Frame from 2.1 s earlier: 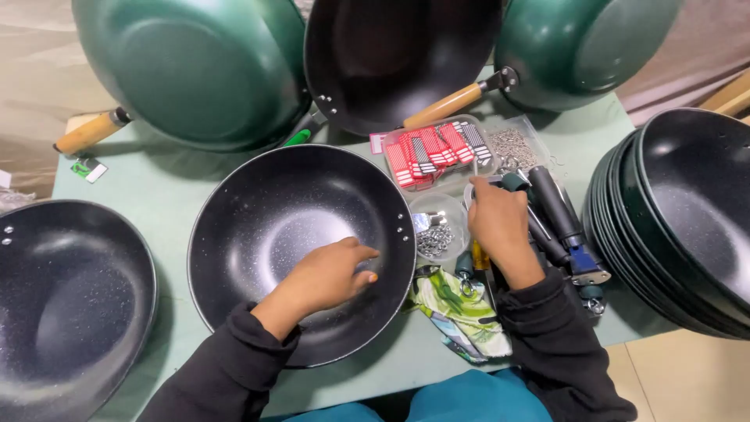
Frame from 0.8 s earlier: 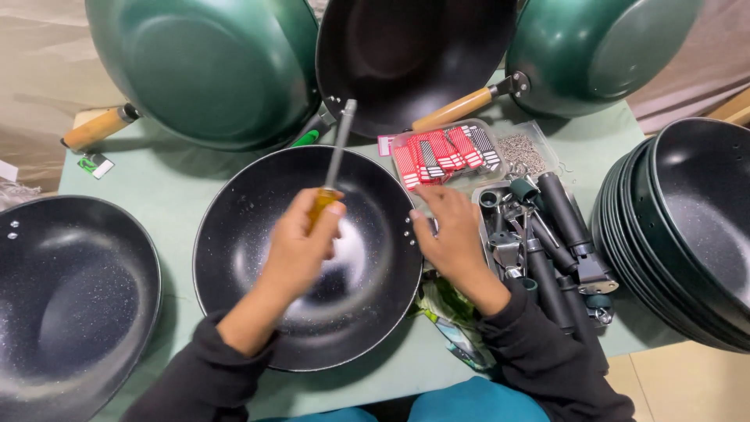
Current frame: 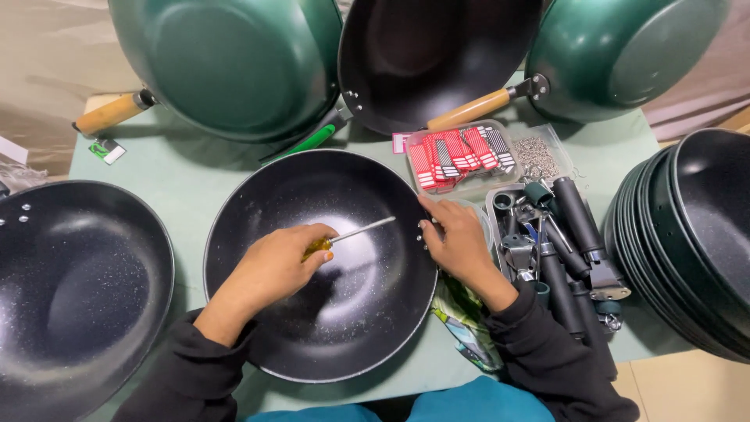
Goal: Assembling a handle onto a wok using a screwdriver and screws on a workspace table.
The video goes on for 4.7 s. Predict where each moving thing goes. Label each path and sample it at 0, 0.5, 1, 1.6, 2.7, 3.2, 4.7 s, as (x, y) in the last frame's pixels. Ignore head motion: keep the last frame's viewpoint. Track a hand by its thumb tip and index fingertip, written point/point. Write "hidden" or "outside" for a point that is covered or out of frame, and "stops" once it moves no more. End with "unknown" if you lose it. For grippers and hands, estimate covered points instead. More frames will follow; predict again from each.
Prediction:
yellow-handled screwdriver: (328, 243) (350, 252) (360, 247) (363, 246) (354, 247) stops
left hand: (327, 250)/(332, 236) (346, 253)/(345, 251) (357, 248)/(354, 247) (360, 248)/(356, 244) (347, 262)/(337, 251) (344, 266)/(338, 252) (348, 260)/(338, 246)
right hand: (422, 224)/(418, 200) (432, 217)/(418, 207) (434, 218)/(423, 214) (434, 219)/(423, 220) stops

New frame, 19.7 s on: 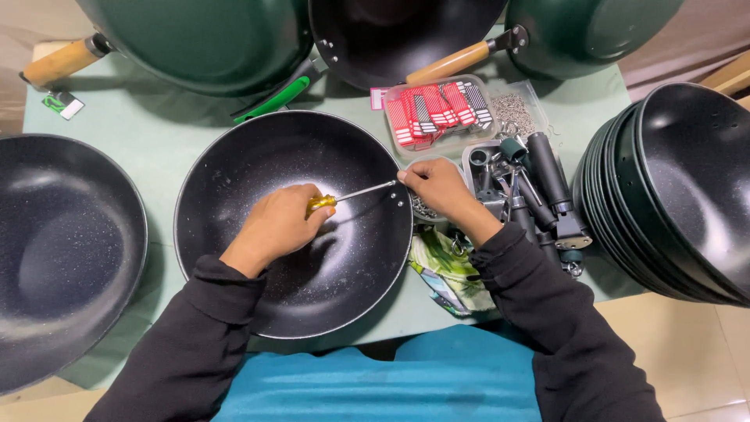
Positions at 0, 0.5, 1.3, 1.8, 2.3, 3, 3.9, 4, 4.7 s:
left hand: (328, 210)/(319, 205) (329, 214)/(319, 208) (324, 214)/(320, 202) (328, 210)/(318, 202) (326, 214)/(320, 205) (317, 218)/(312, 208) (316, 223)/(309, 212) stops

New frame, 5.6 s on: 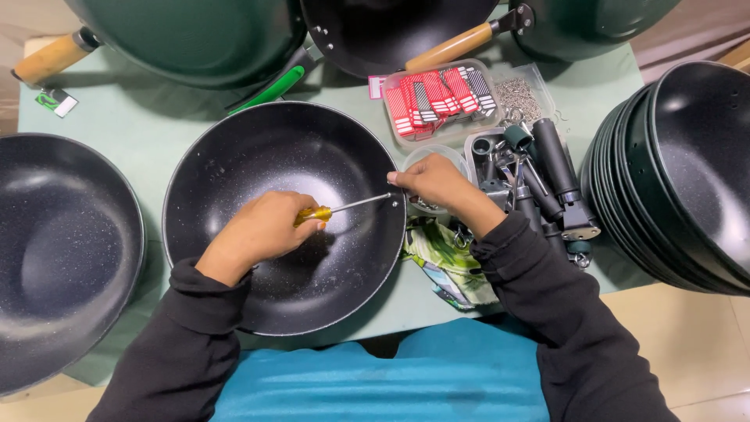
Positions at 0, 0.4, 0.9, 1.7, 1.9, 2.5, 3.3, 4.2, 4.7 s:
left hand: (318, 224)/(315, 217) (320, 223)/(318, 210) (318, 223)/(314, 212) (317, 223)/(313, 209) (318, 216)/(314, 211) (320, 221)/(316, 206) (315, 216)/(312, 207) (318, 215)/(310, 200) (318, 221)/(314, 211)

